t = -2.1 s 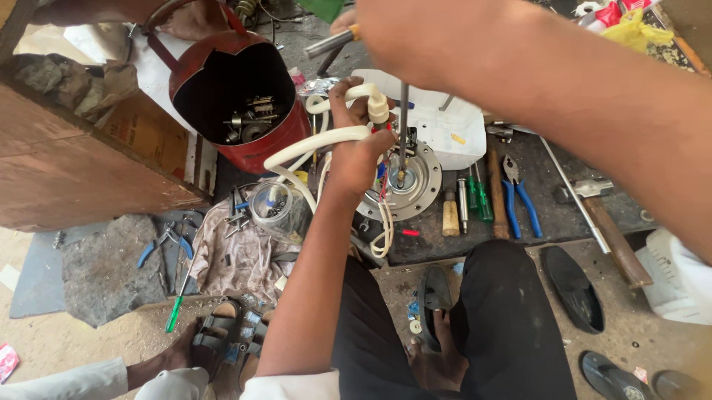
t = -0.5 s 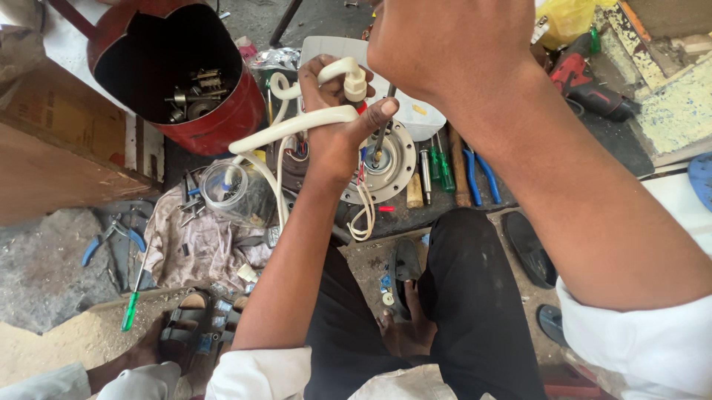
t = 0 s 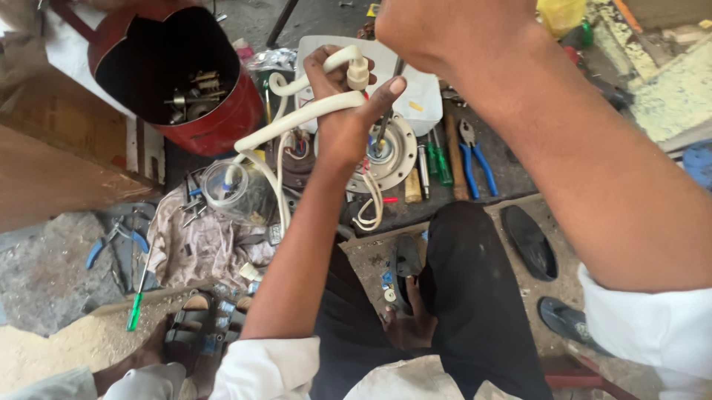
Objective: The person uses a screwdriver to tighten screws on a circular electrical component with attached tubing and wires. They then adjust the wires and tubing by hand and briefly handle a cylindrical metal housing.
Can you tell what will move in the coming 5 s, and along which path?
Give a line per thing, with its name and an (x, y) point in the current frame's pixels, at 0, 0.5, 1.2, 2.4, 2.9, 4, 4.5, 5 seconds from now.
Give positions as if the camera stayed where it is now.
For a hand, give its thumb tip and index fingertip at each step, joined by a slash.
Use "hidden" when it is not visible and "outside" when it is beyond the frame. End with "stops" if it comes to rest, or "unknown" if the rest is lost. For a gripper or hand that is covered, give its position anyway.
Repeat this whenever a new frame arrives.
round metal heater assembly with white hoses and wires: (374, 150) (355, 150) (352, 148) (358, 151) (353, 155) (388, 135) hidden hidden
long T-handle socket driver with yellow grip: hidden hidden (514, 157) (487, 152) stops
left hand: (402, 80)/(344, 43) (356, 108)/(318, 39) (349, 109)/(324, 33) (376, 112)/(360, 50) (365, 110)/(353, 78) outside outside outside

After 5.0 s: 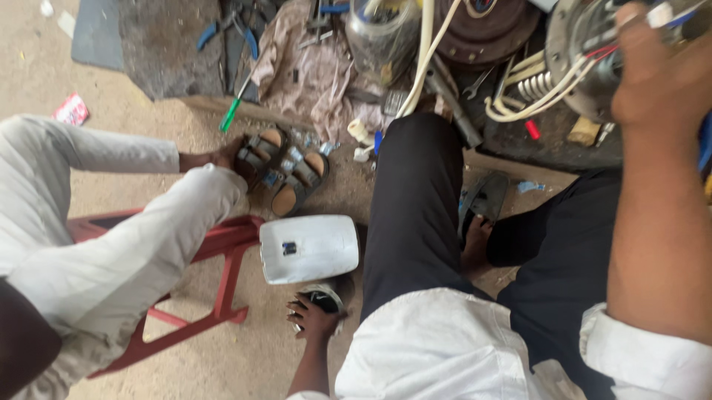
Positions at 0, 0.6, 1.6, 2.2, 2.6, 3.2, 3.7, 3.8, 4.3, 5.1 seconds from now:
round metal heater assembly with white hoses and wires: hidden (567, 45) (528, 62) (523, 39) (561, 24) (551, 25) (554, 29) (555, 28) (555, 27) (555, 32)
left hand: (357, 306)/(287, 287) (352, 173)/(341, 160) (520, 53)/(471, 10) (459, 17)/outside (492, 23)/outside (497, 26)/outside (508, 34)/outside stops

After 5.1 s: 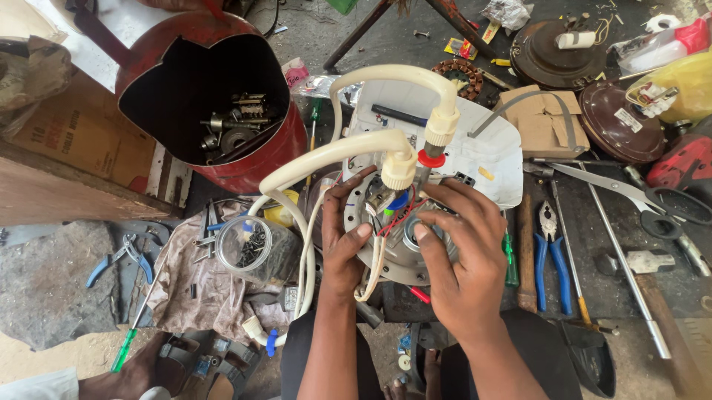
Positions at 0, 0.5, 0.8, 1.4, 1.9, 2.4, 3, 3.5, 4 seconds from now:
round metal heater assembly with white hoses and wires: (400, 227) (403, 226) (407, 232) (393, 250) (407, 249) stops
left hand: (367, 230)/(358, 179) (367, 231)/(361, 182) (350, 219)/(351, 191) (340, 227)/(337, 187) (356, 236)/(351, 186) (358, 235)/(351, 186) (358, 234)/(353, 186) (360, 232)/(361, 191) (363, 232)/(356, 190)
right hand: (420, 229)/(420, 216) (423, 231)/(423, 218) (421, 233)/(427, 226) (405, 258)/(417, 245) (413, 259)/(424, 250) (414, 254)/(427, 243) (416, 253)/(421, 239) (415, 250)/(427, 235) (420, 246)/(434, 235)

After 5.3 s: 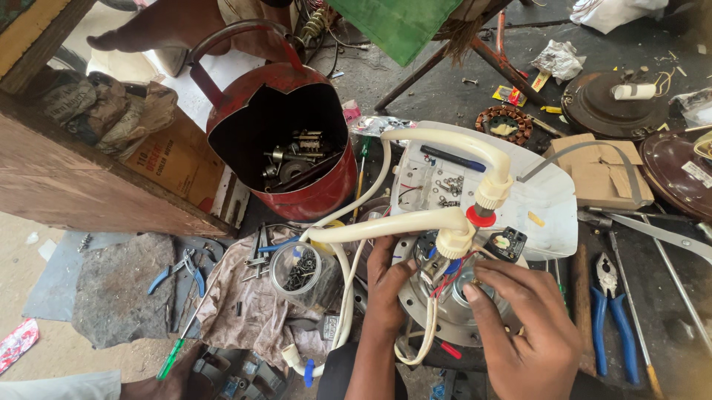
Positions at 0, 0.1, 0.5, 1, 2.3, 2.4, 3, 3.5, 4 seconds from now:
left hand: (410, 267)/(408, 225) (411, 267)/(408, 225) (411, 267)/(412, 225) (413, 268)/(414, 226) (418, 266)/(422, 231) (418, 267)/(422, 231) (416, 266)/(415, 231) (365, 253)/(364, 237) (491, 312)/(481, 257)
right hand: (473, 289)/(480, 271) (471, 289)/(478, 272) (475, 288)/(476, 273) (477, 286)/(484, 275) (476, 278)/(485, 270) (480, 276)/(489, 270) (527, 272)/(539, 264) (494, 266)/(508, 266) (494, 262)/(509, 266)

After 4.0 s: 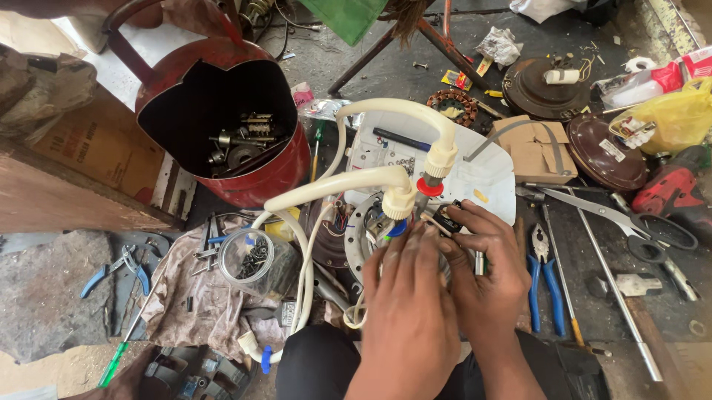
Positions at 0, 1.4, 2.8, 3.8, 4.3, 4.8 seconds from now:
round metal heater assembly with white hoses and wires: (403, 244) (392, 246) (407, 236) (412, 252) (418, 262) (421, 259)
left hand: (439, 283)/(428, 231) (438, 273)/(414, 224) (412, 263)/(421, 219) (408, 269)/(421, 240) (419, 273)/(428, 240) (424, 269)/(432, 238)
right hand: (442, 237)/(455, 239) (433, 242)/(450, 248) (437, 252)/(451, 244) (440, 260)/(448, 249) (446, 260)/(445, 243) (455, 262)/(447, 242)

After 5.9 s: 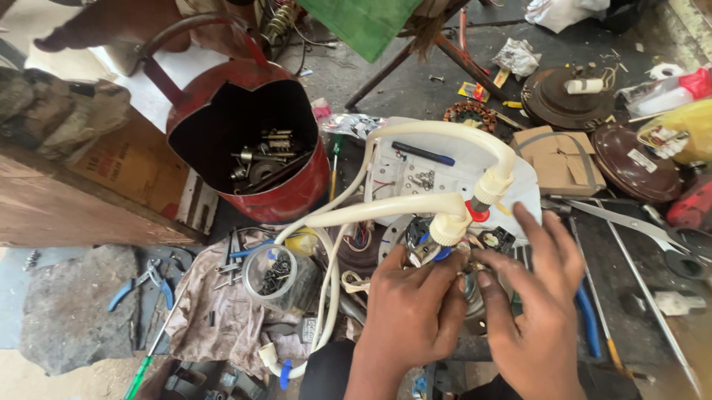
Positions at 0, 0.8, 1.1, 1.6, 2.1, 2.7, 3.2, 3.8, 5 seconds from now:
round metal heater assembly with white hoses and wires: (447, 272) (447, 260) (447, 266) (443, 260) (445, 259) (442, 261) (415, 243) (420, 267) (420, 257)
left hand: (453, 292)/(461, 255) (452, 292)/(462, 238) (451, 290)/(462, 238) (448, 294)/(459, 239) (448, 294)/(459, 239) (444, 284)/(462, 231) (444, 252)/(431, 232) (436, 271)/(430, 266) (430, 256)/(427, 243)
right hand: (484, 278)/(478, 260) (483, 271)/(477, 251) (478, 271)/(474, 255) (475, 271)/(479, 256) (478, 272)/(476, 252) (477, 271)/(468, 251) (462, 270)/(460, 241) (546, 360)/(541, 355) (585, 391)/(581, 382)

